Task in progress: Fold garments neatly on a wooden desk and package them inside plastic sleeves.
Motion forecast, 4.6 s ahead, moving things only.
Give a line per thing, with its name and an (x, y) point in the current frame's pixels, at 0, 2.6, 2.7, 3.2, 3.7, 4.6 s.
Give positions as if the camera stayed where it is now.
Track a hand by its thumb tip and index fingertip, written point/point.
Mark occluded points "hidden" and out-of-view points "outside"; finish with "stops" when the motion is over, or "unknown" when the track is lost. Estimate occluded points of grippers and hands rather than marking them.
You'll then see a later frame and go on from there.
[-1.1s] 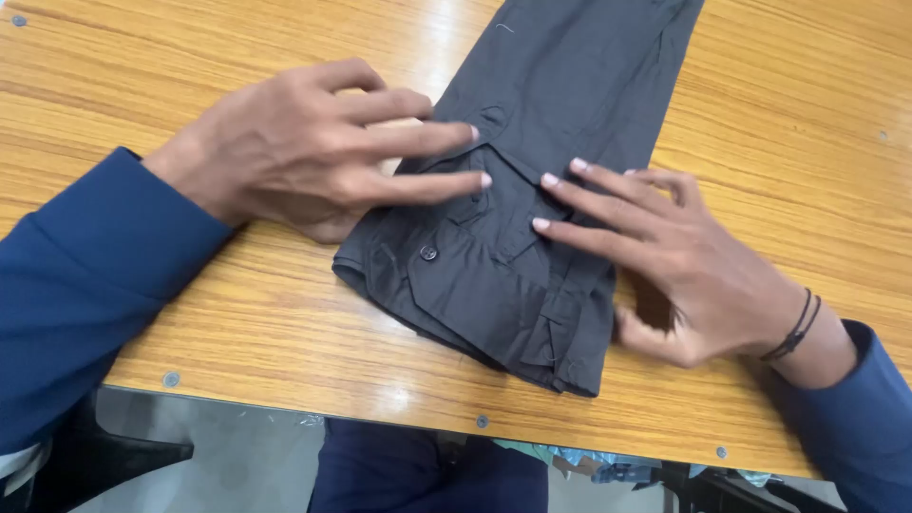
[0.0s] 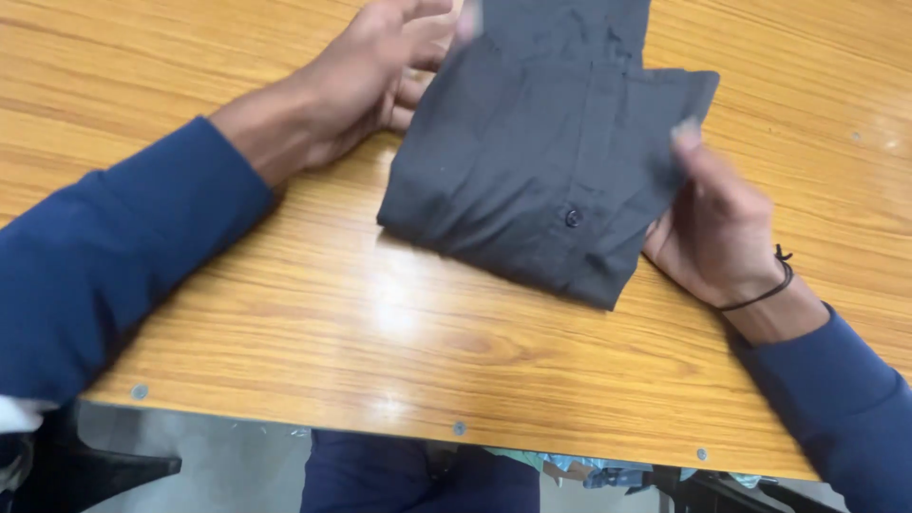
dark gray button-up shirt: (542, 150) (531, 164) (532, 165) (537, 146) (540, 133) (524, 145)
left hand: (458, 21)/(478, 16) (585, 34)/(552, 38) (595, 52)/(579, 36) (567, 167)/(582, 101) (490, 258)/(527, 178) (434, 163)/(340, 32)
right hand: (685, 132)/(615, 110) (601, 56)/(604, 63) (599, 48)/(607, 60) (572, 120)/(558, 43) (569, 126)/(566, 50) (558, 208)/(554, 163)

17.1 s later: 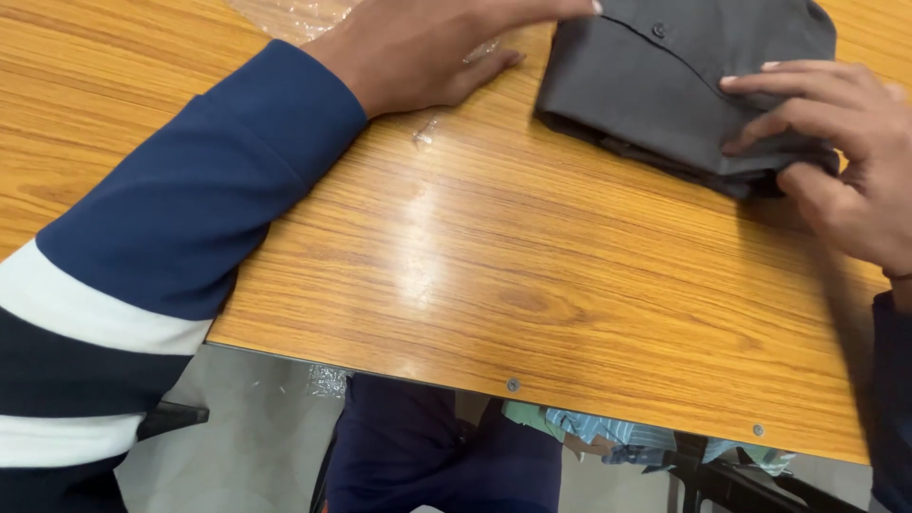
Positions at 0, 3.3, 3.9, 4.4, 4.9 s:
dark gray button-up shirt: (684, 86) (684, 86) (717, 61) (726, 53) (759, 47)
clear plastic sleeve: (306, 17) (739, 39) (724, 45) (725, 23) (695, 16)
left hand: (523, 68)/(571, 14) (632, 44)/outside (658, 58)/outside (582, 0)/outside (614, 80)/(624, 61)
right hand: (787, 181)/(742, 150) (721, 44)/(692, 26) (787, 29)/outside (797, 19)/(737, 6) (829, 4)/outside

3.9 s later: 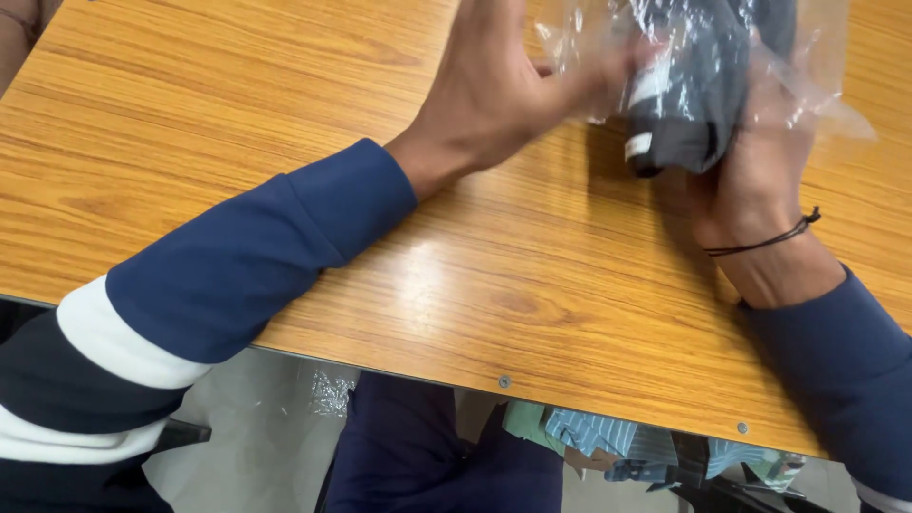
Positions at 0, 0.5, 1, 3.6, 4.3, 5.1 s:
dark gray button-up shirt: (695, 78) (702, 71) (735, 64) (678, 60) (623, 92) (703, 59)
clear plastic sleeve: (698, 64) (699, 43) (669, 37) (651, 77) (606, 102) (674, 79)
left hand: (631, 78)/outside (563, 23)/(520, 8) (591, 99)/(599, 81) (494, 34)/(464, 44) (470, 59)/(453, 51) unknown
right hand: (758, 48)/(725, 17) (766, 39)/(710, 26) (799, 24)/(744, 11) (745, 172)/(745, 170) (759, 157)/(774, 102) (809, 120)/(830, 111)

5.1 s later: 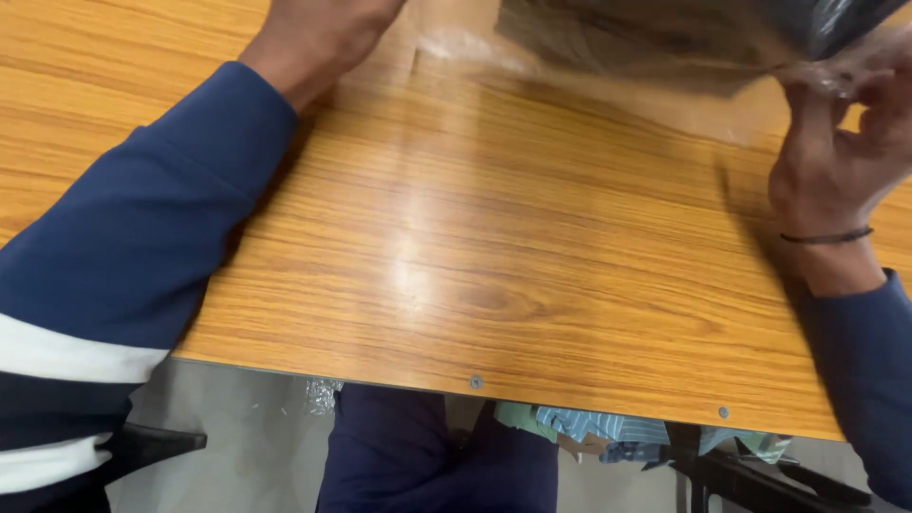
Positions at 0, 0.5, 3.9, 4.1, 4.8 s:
dark gray button-up shirt: (684, 31) (576, 142) (613, 135) (605, 122) (557, 75)
clear plastic sleeve: (656, 54) (562, 157) (602, 155) (595, 143) (550, 93)
right hand: (793, 90)/(815, 79) (694, 134)/(700, 56) (777, 193)/(860, 126) (735, 139)/(827, 70) (609, 153)/(659, 57)

